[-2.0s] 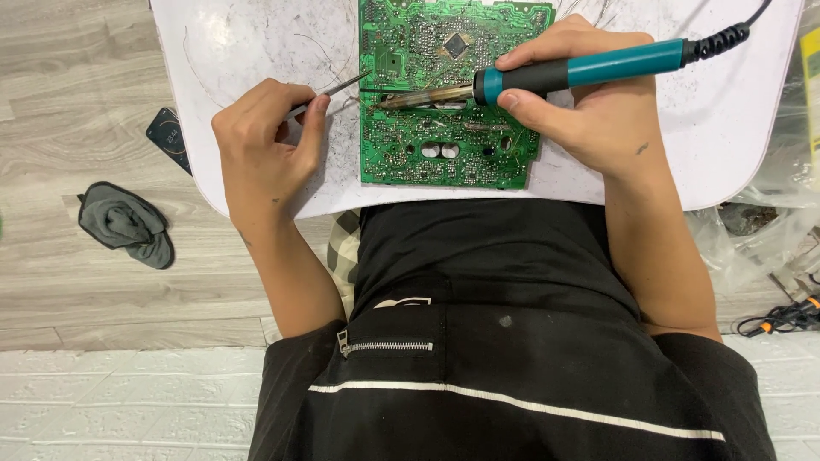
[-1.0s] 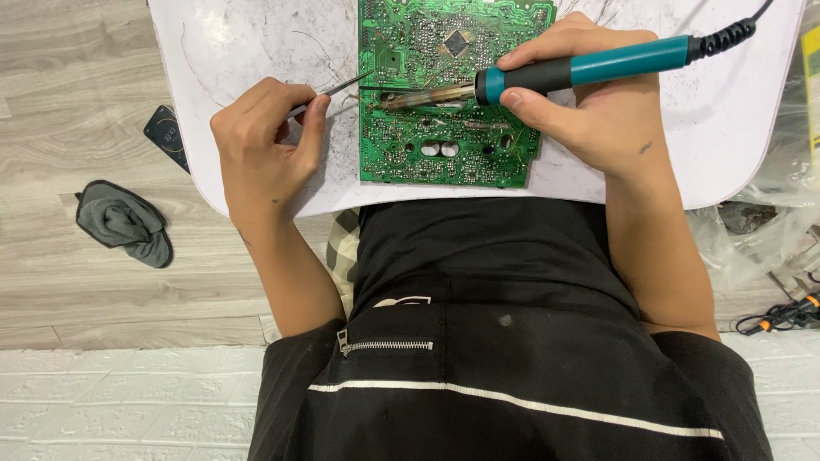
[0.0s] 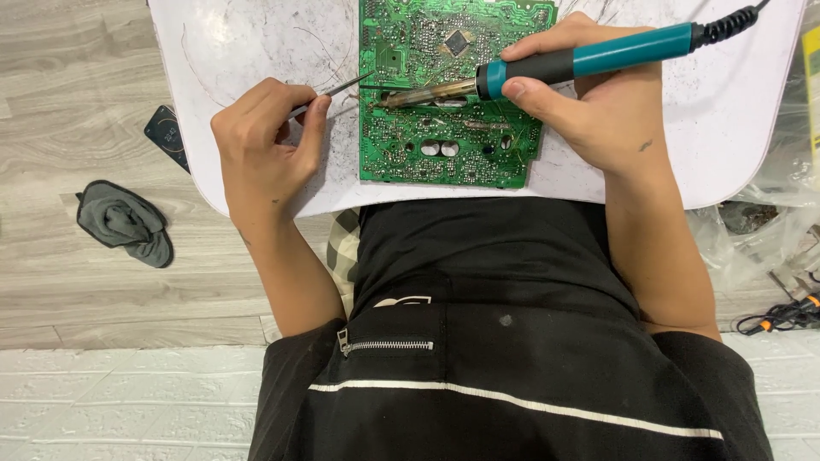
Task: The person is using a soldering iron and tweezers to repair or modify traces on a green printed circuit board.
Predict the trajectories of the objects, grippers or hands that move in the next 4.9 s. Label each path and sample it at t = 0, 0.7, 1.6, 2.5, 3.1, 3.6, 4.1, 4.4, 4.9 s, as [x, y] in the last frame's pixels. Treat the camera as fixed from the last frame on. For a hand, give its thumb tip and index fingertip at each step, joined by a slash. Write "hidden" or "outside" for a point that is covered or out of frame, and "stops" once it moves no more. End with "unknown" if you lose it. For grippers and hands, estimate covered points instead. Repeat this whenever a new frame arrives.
teal soldering iron: [539, 70] [537, 66] [539, 55] [581, 37] [687, 30] [731, 63] [730, 63] [727, 61] [721, 64]
metal tweezers: [328, 93] [329, 96] [333, 99] [294, 75] [274, 64] [262, 132] [236, 131] [401, 95] [442, 85]
left hand: [323, 97]/[318, 102] [326, 98]/[320, 103] [330, 99]/[327, 105] [299, 77]/[296, 85] [274, 75]/[271, 78] [264, 134]/[248, 131] [248, 124]/[233, 120] [401, 101]/[394, 83] [433, 82]/[433, 84]
right hand: [506, 89]/[514, 55] [502, 84]/[512, 53] [503, 72]/[517, 48] [557, 48]/[557, 27] [685, 33]/[669, 16] [740, 56]/[715, 50] [727, 56]/[707, 48] [725, 55]/[709, 46] [716, 57]/[700, 49]

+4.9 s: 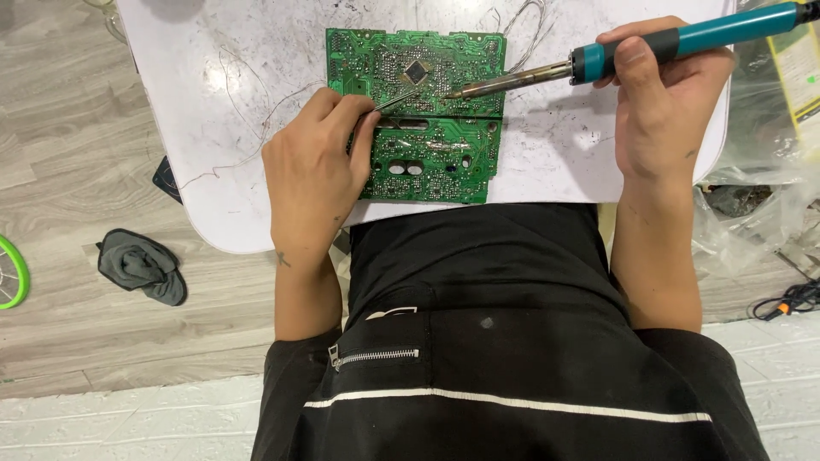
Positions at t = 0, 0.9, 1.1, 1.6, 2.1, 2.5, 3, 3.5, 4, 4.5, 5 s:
teal soldering iron: [633, 54] [609, 75] [612, 74] [583, 79] [579, 78] [579, 76] [580, 75] [578, 72] [576, 68] [600, 66] [645, 72]
metal tweezers: [378, 110] [365, 141] [386, 144] [391, 142] [378, 138] [374, 135] [374, 136] [376, 138] [378, 139] [378, 140] [399, 150]
left hand: [370, 109]/[370, 110] [365, 145]/[364, 136] [387, 149]/[386, 140] [393, 145]/[393, 136] [375, 143]/[374, 137] [372, 142]/[370, 136] [371, 141]/[369, 136] [376, 143]/[374, 139] [378, 143]/[376, 140] [377, 145]/[375, 141] [399, 152]/[395, 149]
right hand: [624, 49]/[615, 42] [593, 80]/[584, 66] [598, 76]/[589, 66] [562, 88]/[559, 71] [556, 85]/[558, 69] [560, 84]/[558, 69] [556, 81]/[557, 68] [550, 85]/[561, 62] [554, 75]/[560, 59] [587, 65]/[585, 58] [638, 64]/[634, 58]

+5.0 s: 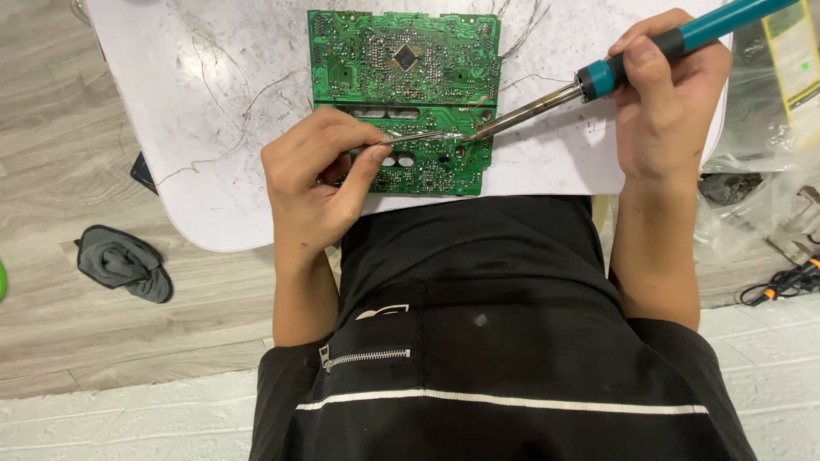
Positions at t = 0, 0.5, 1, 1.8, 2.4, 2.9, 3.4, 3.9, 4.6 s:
teal soldering iron: [642, 59] [625, 61] [622, 52] [622, 53] [626, 62] [628, 91] stops
metal tweezers: [388, 143] [396, 144] [390, 144] [376, 144] [351, 128] [340, 130] [349, 137] stops
left hand: [388, 146]/[384, 143] [392, 148]/[390, 142] [388, 150]/[384, 144] [378, 149]/[374, 143] [358, 136]/[354, 129] [347, 139]/[345, 130] [353, 145]/[348, 139] stops
right hand: [635, 50]/[631, 45] [615, 52]/[609, 50] [607, 47]/[609, 42] [605, 48]/[608, 43] [602, 74]/[609, 50] [604, 108]/[616, 73] stops

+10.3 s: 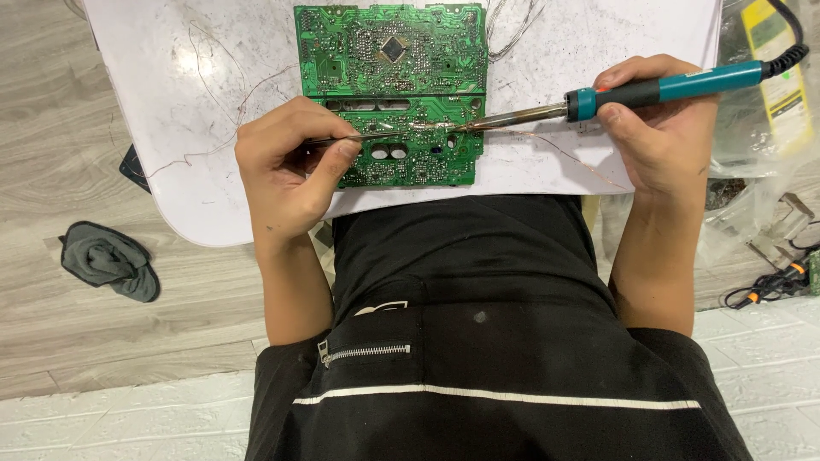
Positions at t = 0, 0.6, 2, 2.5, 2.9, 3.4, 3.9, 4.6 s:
metal tweezers: [351, 137] [351, 137] hidden hidden hidden [367, 98] [407, 122] [412, 124]

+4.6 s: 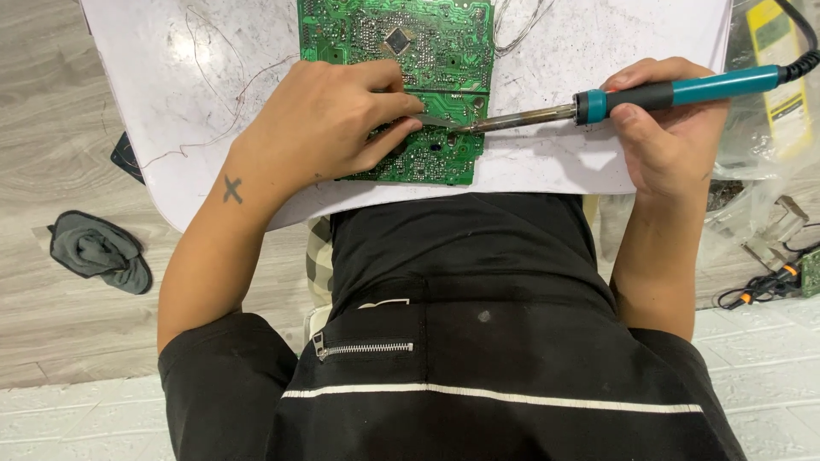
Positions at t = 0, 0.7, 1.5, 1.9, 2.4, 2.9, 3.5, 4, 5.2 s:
metal tweezers: [420, 119] [417, 126] [413, 128] [417, 128] [415, 131] [415, 130] [408, 130] [403, 128] [394, 126]
left hand: [412, 114]/[410, 107] [407, 121]/[405, 117] [402, 129]/[400, 125] [407, 124]/[390, 127] [406, 126]/[397, 124] [401, 114]/[392, 123] [390, 123]/[382, 115] [386, 120]/[371, 120] [373, 119]/[356, 127]
right hand: [616, 114]/[636, 80] [615, 119]/[635, 89] [613, 122]/[631, 92] [615, 123]/[635, 93] [613, 125]/[630, 95] [614, 125]/[632, 95] [614, 125]/[630, 95] [613, 125]/[629, 94] [609, 120]/[622, 90]

